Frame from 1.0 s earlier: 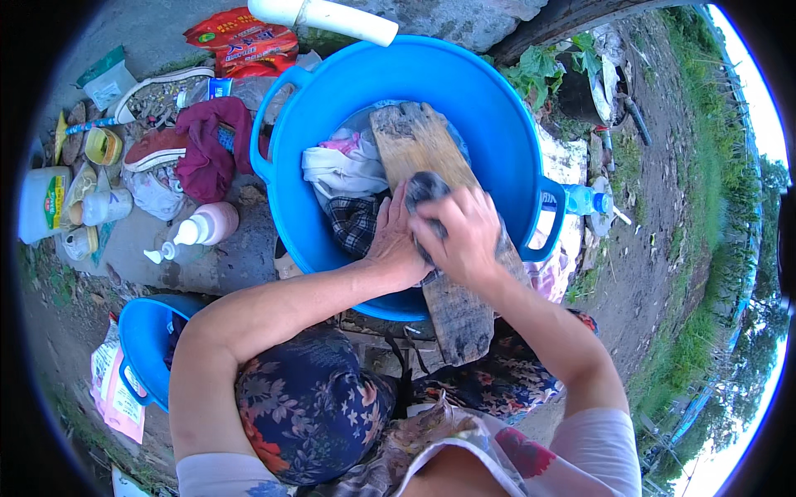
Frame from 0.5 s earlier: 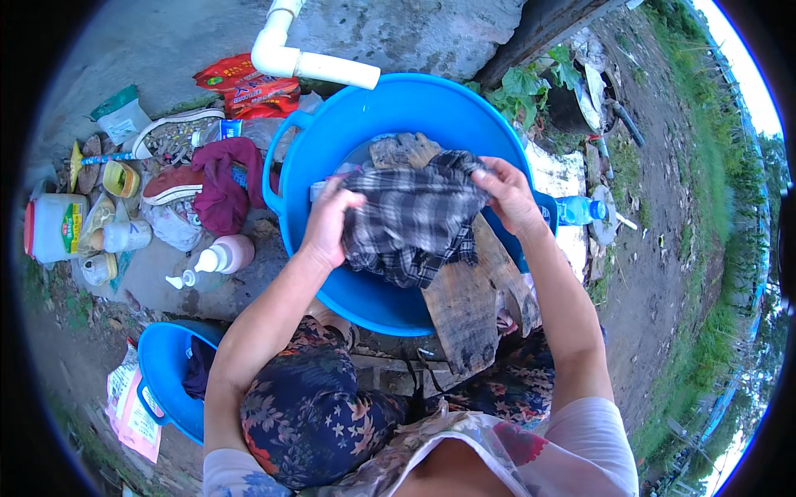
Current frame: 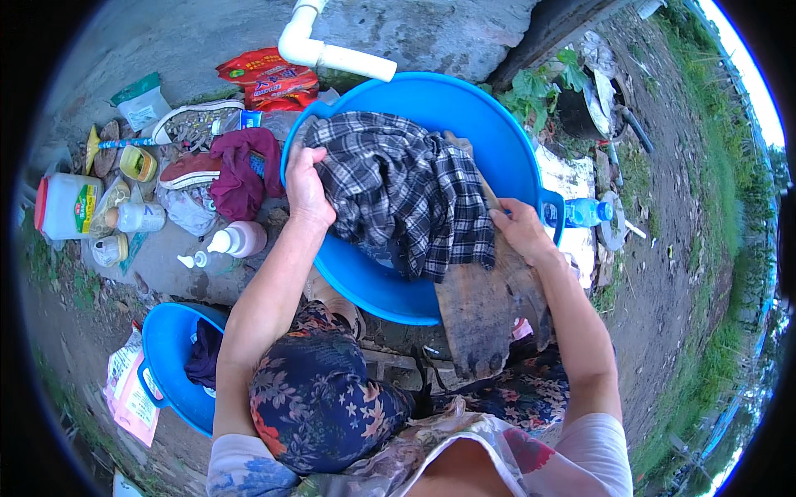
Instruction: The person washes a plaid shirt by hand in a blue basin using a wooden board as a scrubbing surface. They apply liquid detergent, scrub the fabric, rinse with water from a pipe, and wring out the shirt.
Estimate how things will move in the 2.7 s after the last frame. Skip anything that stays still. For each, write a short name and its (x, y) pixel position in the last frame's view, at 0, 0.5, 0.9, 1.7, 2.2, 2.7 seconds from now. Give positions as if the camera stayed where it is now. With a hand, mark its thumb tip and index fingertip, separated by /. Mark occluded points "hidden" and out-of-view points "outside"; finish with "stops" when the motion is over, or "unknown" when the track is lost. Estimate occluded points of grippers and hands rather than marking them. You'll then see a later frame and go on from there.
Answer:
dark plaid shirt: (398, 193) (378, 192) (376, 194) (422, 208) (451, 199) (417, 210)
wooden scrubbing board: (483, 263) (565, 236) (610, 286) (570, 274) stops
white and pink garment: hidden hidden hidden (371, 165) (380, 217) (361, 225)
left hand: (320, 151)/(324, 135) (327, 154)/(321, 142) (336, 153)/(327, 142) (390, 188)/(383, 165) (441, 229)/(429, 182) (413, 248)/(399, 193)
right hand: (490, 212)/(493, 204) (609, 235)/(610, 216) (637, 289)/(636, 281) (481, 190)/(489, 174) (462, 153)/(453, 155) (422, 163)/(442, 157)

